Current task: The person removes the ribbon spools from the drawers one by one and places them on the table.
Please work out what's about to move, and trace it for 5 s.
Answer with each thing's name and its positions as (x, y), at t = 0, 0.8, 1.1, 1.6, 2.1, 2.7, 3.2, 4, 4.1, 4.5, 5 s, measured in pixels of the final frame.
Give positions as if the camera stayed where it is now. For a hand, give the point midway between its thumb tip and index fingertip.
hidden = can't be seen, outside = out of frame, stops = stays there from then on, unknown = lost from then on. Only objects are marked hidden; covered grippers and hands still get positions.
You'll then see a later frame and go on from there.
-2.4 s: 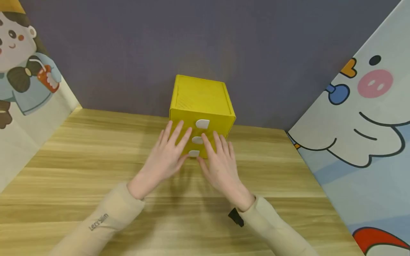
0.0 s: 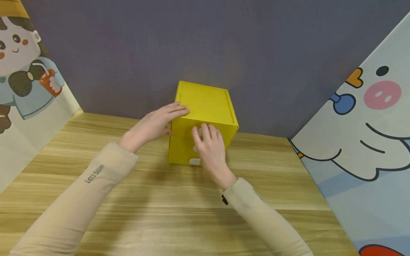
yellow plastic drawer with white handle: (204, 129) (204, 133) (205, 136) (205, 143) (206, 150) (205, 157) (206, 161) (206, 165) stops
right hand: (200, 130) (201, 135) (201, 138) (201, 145) (202, 152) (202, 160) (203, 165) (202, 170) (203, 170) (203, 171) (203, 175)

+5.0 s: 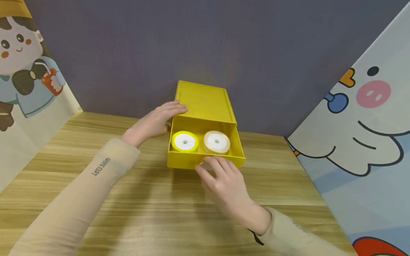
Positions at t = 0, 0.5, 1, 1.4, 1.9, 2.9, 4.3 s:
yellow ribbon spool: (185, 142) (185, 142) (185, 142) (185, 142) (185, 142) (183, 142) (194, 135)
right hand: (202, 170) (206, 164) (206, 147) (204, 137) (191, 133) (181, 142) (188, 136)

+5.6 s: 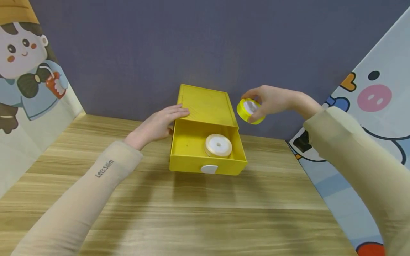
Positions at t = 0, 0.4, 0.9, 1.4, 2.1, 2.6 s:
yellow ribbon spool: (250, 111) (255, 118) (252, 128) (248, 134) (247, 142) (246, 149)
right hand: (247, 109) (251, 118) (249, 127) (245, 134) (243, 141) (241, 146)

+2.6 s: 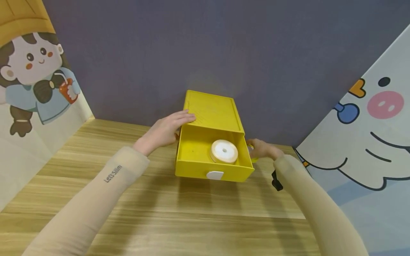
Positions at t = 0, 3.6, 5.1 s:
right hand: (246, 151) (248, 160) (251, 130)

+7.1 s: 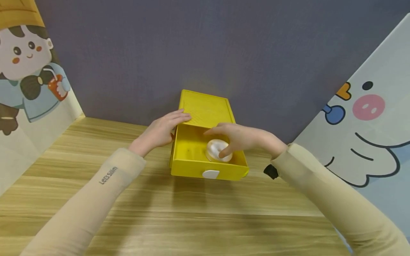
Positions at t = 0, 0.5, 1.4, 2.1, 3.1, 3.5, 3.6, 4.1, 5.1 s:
cream ribbon spool: (219, 151) (218, 151) (218, 149) (253, 127) (254, 167) (249, 179) (247, 182) (243, 188) (243, 189)
right hand: (214, 146) (214, 152) (216, 151) (249, 130) (252, 170) (248, 183) (247, 186) (240, 186) (239, 191)

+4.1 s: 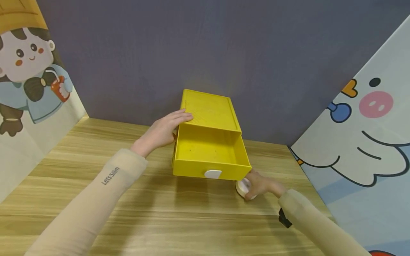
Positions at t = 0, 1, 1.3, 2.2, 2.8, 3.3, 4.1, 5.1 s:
right hand: (243, 187) (242, 191) (245, 190) (253, 186) (257, 180) (257, 175) (227, 177) (203, 175)

